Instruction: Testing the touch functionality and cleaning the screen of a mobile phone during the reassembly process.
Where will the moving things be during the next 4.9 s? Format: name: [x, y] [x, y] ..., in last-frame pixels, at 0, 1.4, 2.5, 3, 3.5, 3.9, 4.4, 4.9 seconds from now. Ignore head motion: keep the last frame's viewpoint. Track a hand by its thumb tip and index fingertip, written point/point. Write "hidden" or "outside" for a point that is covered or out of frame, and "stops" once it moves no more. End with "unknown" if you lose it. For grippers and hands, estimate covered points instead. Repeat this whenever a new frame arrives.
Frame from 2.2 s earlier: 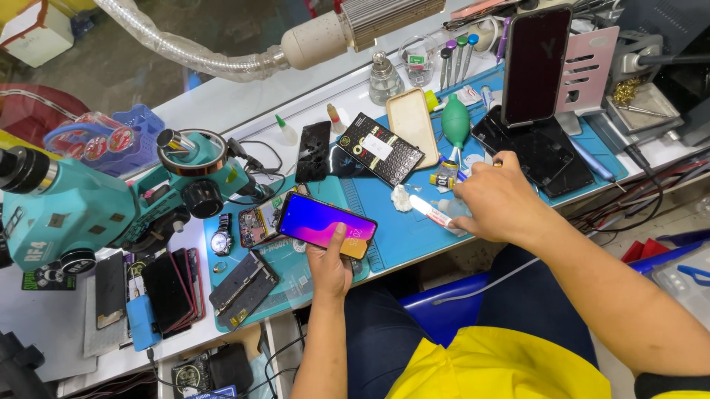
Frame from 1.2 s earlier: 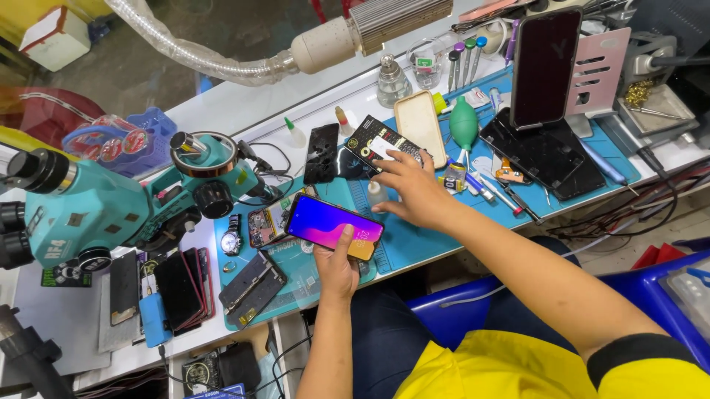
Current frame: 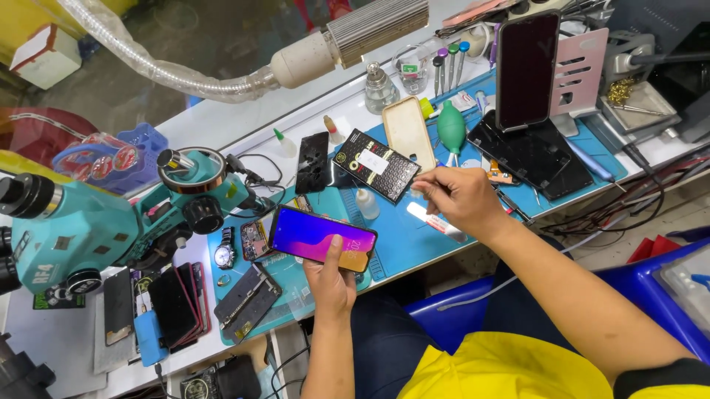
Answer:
smartphone with lit colorful screen: [323, 238] [331, 217] [382, 240] [384, 241] [359, 233] [338, 223] [371, 234] [352, 229]
small white cotton wad: [417, 191] [394, 233] [387, 192] [390, 185] [385, 222] [406, 246] [393, 220] [394, 239]
left hand: [338, 236]/[328, 225] [347, 222]/[321, 204] [396, 243]/[367, 218] [399, 247]/[375, 222] [379, 233]/[349, 211] [345, 224]/[318, 207] [384, 239]/[352, 212] [367, 234]/[339, 211]
right hand: [419, 182]/[414, 187] [393, 234]/[393, 229] [386, 201]/[397, 203] [390, 197]/[400, 198] [386, 223]/[395, 223] [404, 250]/[406, 247] [396, 227]/[405, 226] [392, 239]/[402, 238]

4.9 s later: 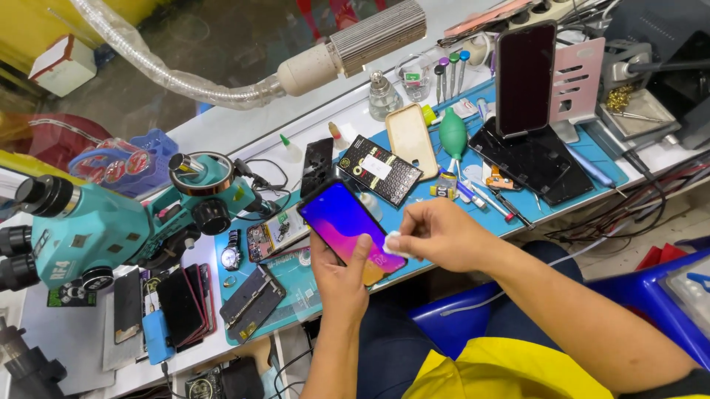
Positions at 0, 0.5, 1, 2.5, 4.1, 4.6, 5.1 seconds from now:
smartphone with lit colorful screen: [353, 233] [341, 230] [353, 236] [348, 238] [345, 219] [348, 219] [355, 209]
small white cotton wad: [394, 243] [397, 255] [388, 239] [388, 251] [407, 227] stops
left hand: [367, 238]/[340, 216] [351, 234]/[326, 213] [372, 242]/[345, 219] [365, 241]/[336, 218] [354, 225]/[322, 193] [356, 226]/[326, 195] [361, 217]/[333, 192]
right hand: [391, 243]/[401, 242] [399, 259]/[400, 254] [388, 236]/[393, 236] [382, 243]/[390, 242] unknown

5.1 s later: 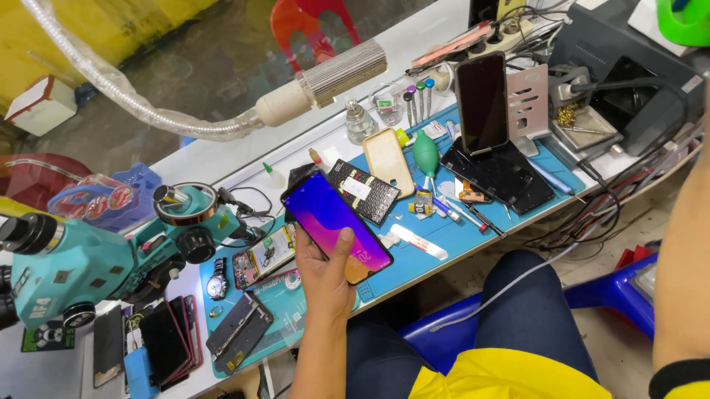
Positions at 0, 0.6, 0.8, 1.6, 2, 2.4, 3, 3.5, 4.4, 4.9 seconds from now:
smartphone with lit colorful screen: [336, 226] [347, 236] [348, 236] [354, 252] [398, 290] [410, 306] [312, 244] [318, 240] [359, 261] [349, 256]
small white cotton wad: [387, 241] [387, 241] [387, 241] [387, 241] [387, 241] [387, 241] [387, 241] [378, 228] [356, 214] [350, 227]
left hand: [343, 233]/[315, 211] [364, 242]/[340, 223] [366, 242]/[341, 222] [367, 260]/[343, 229] [403, 300]/[394, 240] [409, 315]/[402, 273] [314, 237]/[297, 228] [320, 236]/[294, 224] [375, 252]/[341, 234] [366, 250]/[330, 233]

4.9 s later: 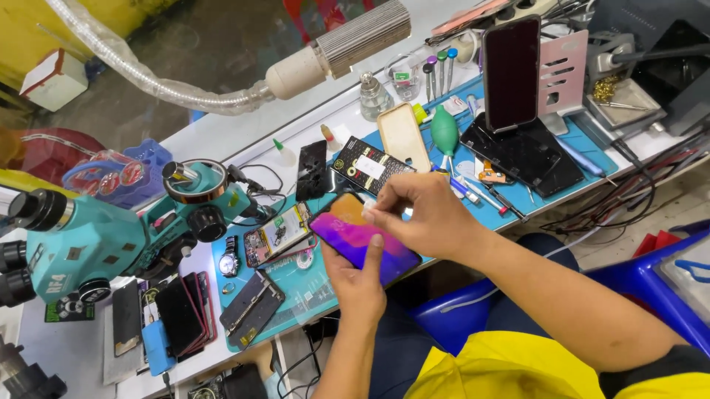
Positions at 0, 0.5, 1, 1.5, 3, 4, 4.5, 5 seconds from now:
smartphone with lit colorful screen: [365, 241] [328, 232] [355, 237] [379, 243] [335, 240] [377, 247] [361, 236] [357, 237]
small white cotton wad: [368, 211] [390, 248] [385, 230] [376, 198] [414, 226] stops
left hand: [383, 235]/[346, 216] [334, 227]/[305, 213] [376, 233]/[341, 216] [391, 240]/[356, 216] [337, 234]/[316, 223] [385, 243]/[355, 219] [368, 233]/[337, 209] [363, 234]/[331, 211]
right hand: [372, 216]/[384, 215] [393, 249]/[393, 248] [384, 227]/[396, 232] [374, 205]/[390, 209] [419, 215]/[415, 215] [465, 170]/[450, 153] unknown

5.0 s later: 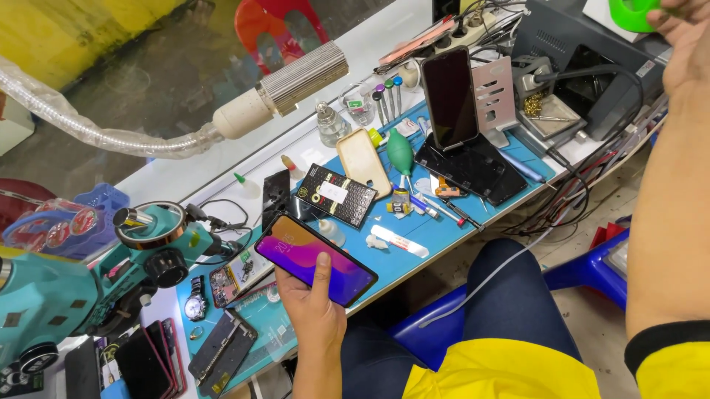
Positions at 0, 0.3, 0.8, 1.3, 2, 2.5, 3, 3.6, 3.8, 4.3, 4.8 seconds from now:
smartphone with lit colorful screen: [316, 260] [317, 260] [329, 258] [324, 259] [367, 290] [335, 278] [328, 275] [318, 273] [332, 268] stops
left hand: [321, 257]/[289, 238] [321, 256]/[289, 236] [342, 253]/[314, 234] [339, 252]/[313, 236] [367, 286]/[353, 249] [348, 279]/[320, 239] [348, 273]/[309, 240] [336, 269]/[296, 238] [335, 261]/[313, 238] [342, 260]/[326, 247] [340, 257]/[325, 248]

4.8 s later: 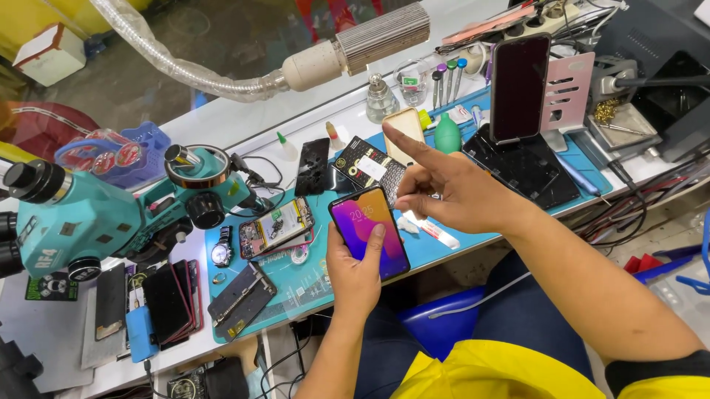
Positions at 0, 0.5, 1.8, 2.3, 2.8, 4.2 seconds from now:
smartphone with lit colorful screen: [369, 234] [371, 235] [388, 210] [317, 220] [322, 216] [336, 212]
left hand: [378, 225]/[363, 215] [381, 227]/[366, 216] [322, 256]/[366, 235] [318, 228]/[308, 202] [324, 222]/[311, 195] [349, 221]/[324, 195]
right hand: [400, 206]/[386, 127] [385, 204]/[379, 125] [430, 208]/[437, 138] outside unknown

